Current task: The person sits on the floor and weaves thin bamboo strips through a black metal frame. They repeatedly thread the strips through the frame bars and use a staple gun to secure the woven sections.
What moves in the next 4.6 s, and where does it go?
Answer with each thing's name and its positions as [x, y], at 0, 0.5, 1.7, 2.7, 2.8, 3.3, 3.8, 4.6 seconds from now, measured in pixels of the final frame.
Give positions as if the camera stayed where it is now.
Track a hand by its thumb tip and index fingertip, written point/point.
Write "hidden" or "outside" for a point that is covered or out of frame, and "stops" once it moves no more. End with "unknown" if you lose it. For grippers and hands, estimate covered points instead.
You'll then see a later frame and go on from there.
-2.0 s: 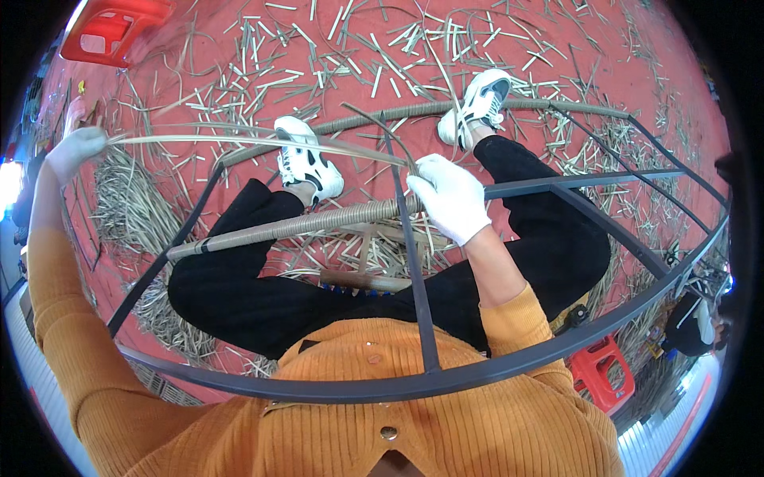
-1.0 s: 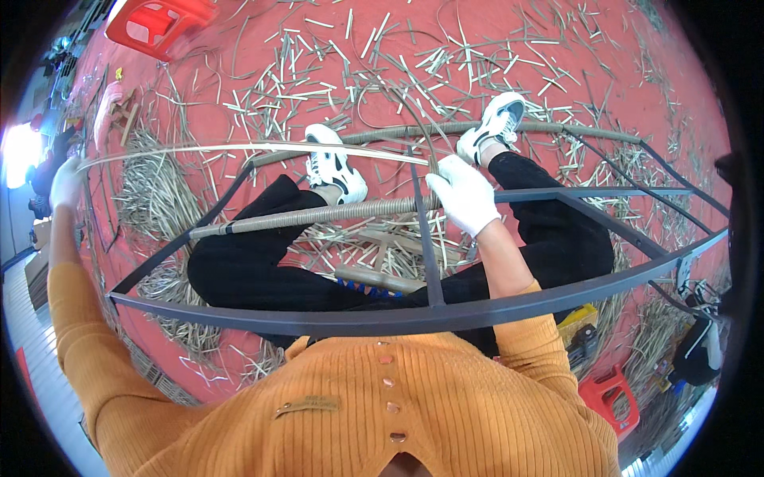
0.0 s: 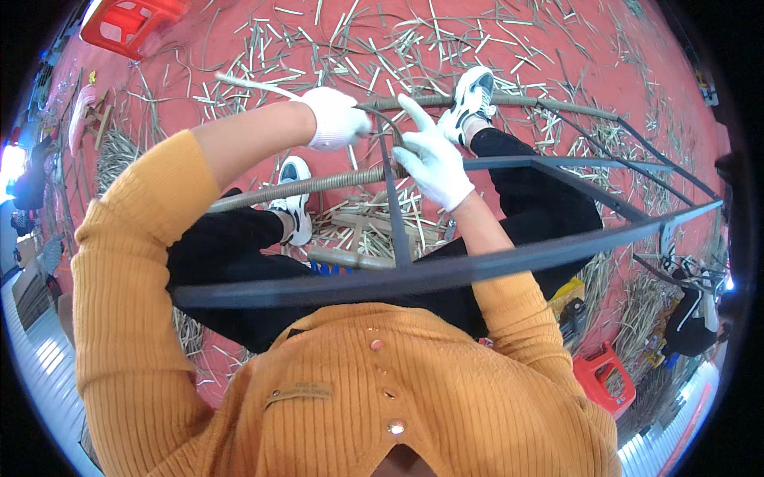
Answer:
black metal frame: [400, 172] [403, 191] [403, 192] [400, 178] [401, 179] [404, 182] stops
long thin bamboo strips: [328, 107] [366, 152] [347, 55] [367, 65] [369, 66] [333, 113] [378, 111] [400, 127]
left hand: [355, 142]/[355, 138] [345, 154]/[334, 161] [267, 68]/[277, 76] [367, 44]/[376, 51] [365, 45]/[377, 51] [269, 95]/[267, 90] [398, 144]/[400, 150] [408, 158]/[407, 158]
right hand: [397, 152]/[402, 150] [401, 174]/[406, 172] [401, 174]/[405, 177] [396, 160]/[395, 162] [397, 165]/[399, 167] [398, 165]/[403, 170] [401, 170]/[409, 171] [411, 163]/[415, 167]

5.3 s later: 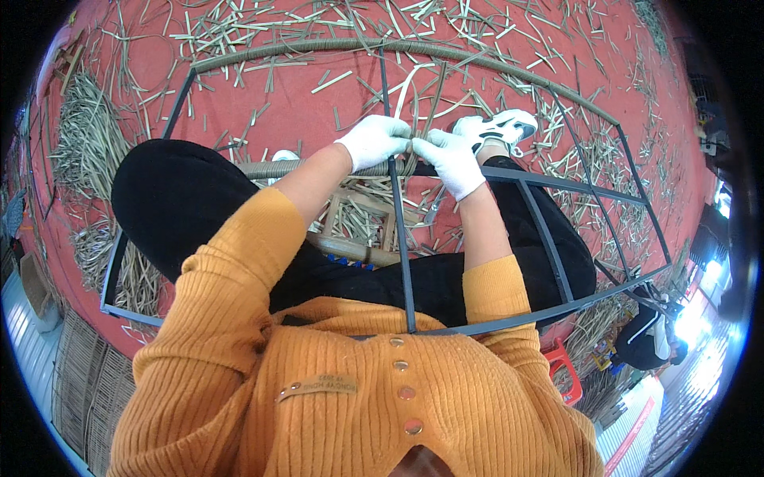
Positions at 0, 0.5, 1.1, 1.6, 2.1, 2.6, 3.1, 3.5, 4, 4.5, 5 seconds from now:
long thin bamboo strips: [412, 105] [412, 103] [415, 107] [416, 107] [422, 92] [429, 94] [417, 106] [418, 106] [417, 104] [424, 108] [421, 113]
left hand: [411, 141]/[408, 147] [408, 146]/[402, 144] [404, 153]/[401, 151] [414, 158]/[402, 155] [414, 155]/[394, 154] [415, 160]/[398, 157] [414, 156]/[398, 153] [410, 156]/[405, 148] [409, 157]/[404, 147] [412, 158]/[396, 153] [413, 155]/[396, 152]
right hand: [413, 143]/[416, 154] [412, 144]/[417, 153] [408, 141]/[413, 141] [409, 137]/[411, 136] [532, 284]/[522, 293] [438, 68]/[441, 75] [426, 118]/[417, 117] [420, 106]/[414, 97] [419, 103]/[416, 95] [407, 120]/[407, 124] [409, 175]/[407, 165]

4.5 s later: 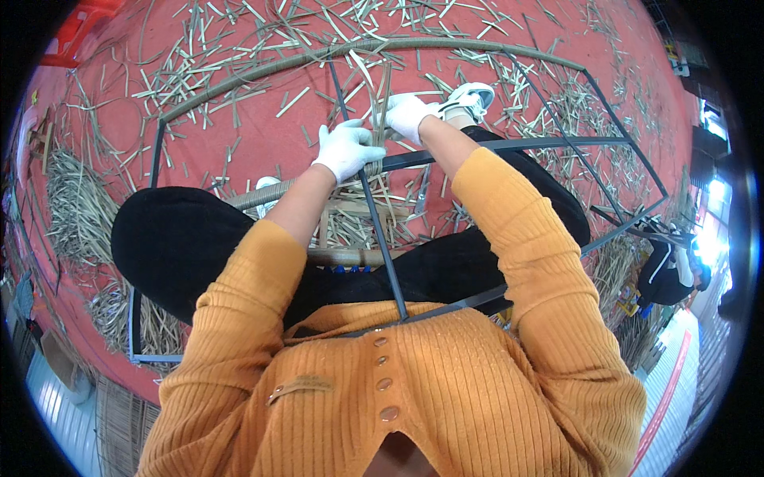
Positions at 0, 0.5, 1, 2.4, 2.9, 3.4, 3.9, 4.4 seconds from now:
black metal frame: [377, 166] [380, 164] [379, 160] [391, 160] [399, 159] stops
black pneumatic staple gun: hidden hidden hidden [480, 143] [414, 142] [408, 142] [428, 141] [418, 143]
left hand: [383, 155]/[367, 154] [383, 152]/[366, 153] [381, 152]/[362, 149] [390, 152]/[375, 148] stops
right hand: [369, 120]/[371, 124] [383, 172]/[380, 163] [535, 164]/[538, 137] [487, 140]/[490, 146] [418, 143]/[425, 145] [411, 141]/[414, 143] [430, 137]/[432, 139] [421, 142]/[425, 144]

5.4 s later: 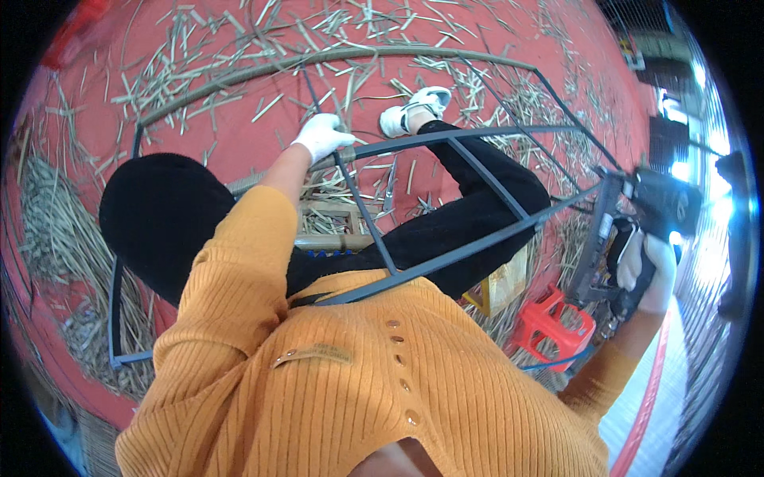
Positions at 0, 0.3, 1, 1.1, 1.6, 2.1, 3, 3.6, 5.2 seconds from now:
black metal frame: [351, 154] [343, 150] [412, 150] [406, 122] [393, 52] [370, 135] [326, 149] stops
long thin bamboo strips: [349, 101] [365, 89] [365, 89] [365, 89] [365, 89] [365, 89] [329, 103] [337, 99] [328, 94]
black pneumatic staple gun: [633, 233] [544, 293] [516, 280] stops
small metal scissors: hidden hidden [452, 220] [452, 220] [524, 235] [607, 255] [371, 126] [373, 133] [358, 137]
left hand: [351, 142]/[338, 139] [341, 104]/[326, 112] [332, 145]/[322, 121] [321, 11]/outside outside [382, 238]/[378, 225] [332, 98]/[321, 96] [331, 126]/[326, 126] [319, 128]/[320, 123]
right hand: [653, 237]/[641, 263] [541, 291]/[544, 284] [470, 274]/[477, 266] [442, 264]/[443, 257] [408, 219]/[415, 221] [601, 263]/[602, 245] [386, 145]/[381, 123] [381, 150]/[373, 126] [368, 153]/[361, 133]

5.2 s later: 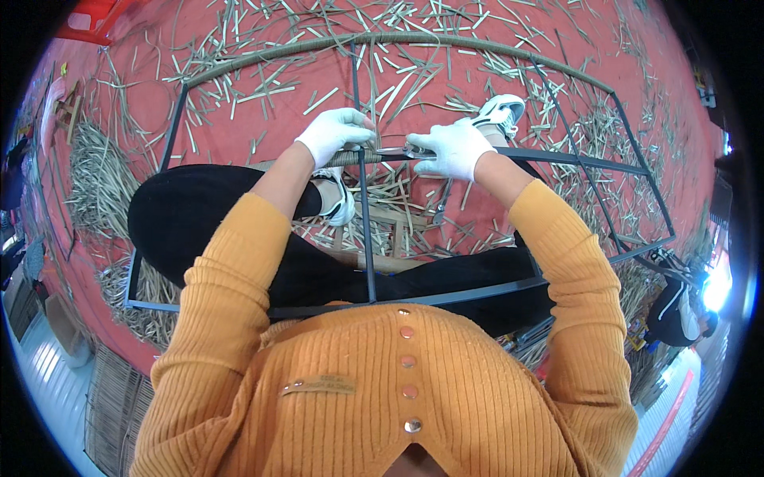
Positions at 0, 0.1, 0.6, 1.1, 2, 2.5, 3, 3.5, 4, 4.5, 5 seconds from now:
black metal frame: [375, 155] [376, 156] [380, 157] [402, 148] [384, 33] [378, 21] [367, 19] [375, 20] [408, 78] outside outside
long thin bamboo strips: [376, 101] [376, 102] [383, 107] hidden hidden hidden hidden hidden hidden hidden [387, 24]
small metal scissors: [406, 153] [407, 152] [668, 234] [533, 267] hidden hidden hidden hidden hidden hidden hidden
left hand: [368, 134]/[371, 127] [368, 131]/[371, 126] [375, 297]/[350, 285] outside [590, 336]/[638, 325] [479, 474]/[507, 455] unknown
right hand: [418, 168]/[414, 143] [418, 168]/[416, 146] [644, 228]/[662, 214] [517, 270]/[517, 268] unknown

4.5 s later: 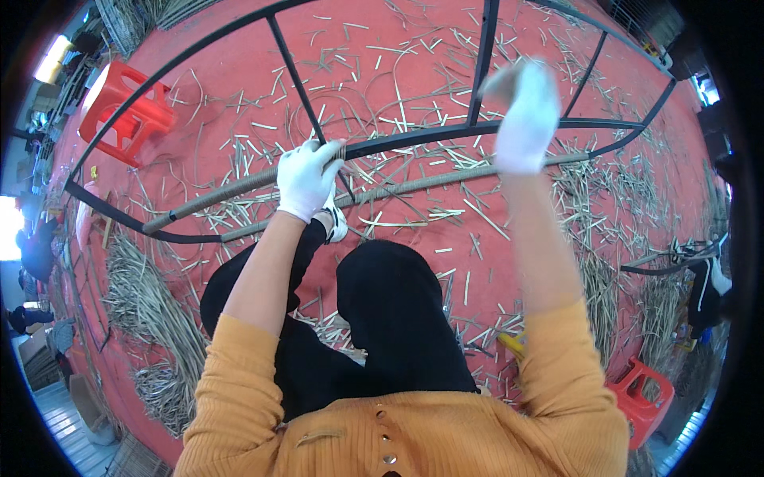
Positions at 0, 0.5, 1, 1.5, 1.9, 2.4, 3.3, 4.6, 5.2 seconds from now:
black metal frame: [341, 153] [340, 137] [344, 138] [345, 127] [344, 132] [344, 115] [314, 158] [313, 128] [311, 135]
long thin bamboo strips: hidden [357, 167] [379, 150] [415, 140] [410, 144] [503, 237] [339, 179] [349, 171] [332, 162]
left hand: [339, 164]/[339, 146] [337, 149]/[338, 128] [344, 148]/[342, 127] [346, 130]/[343, 121] [344, 134]/[343, 124] [344, 126]/[346, 106] [317, 168]/[318, 147] [309, 139]/[313, 118] [315, 146]/[314, 127]
right hand: [513, 67]/[495, 77] [347, 150]/[343, 156] [350, 84]/[343, 95] [431, 156]/[431, 141] [355, 162]/[360, 152] [619, 401]/[616, 407] [332, 167]/[330, 176] [367, 180]/[365, 191] [314, 140]/[316, 142]

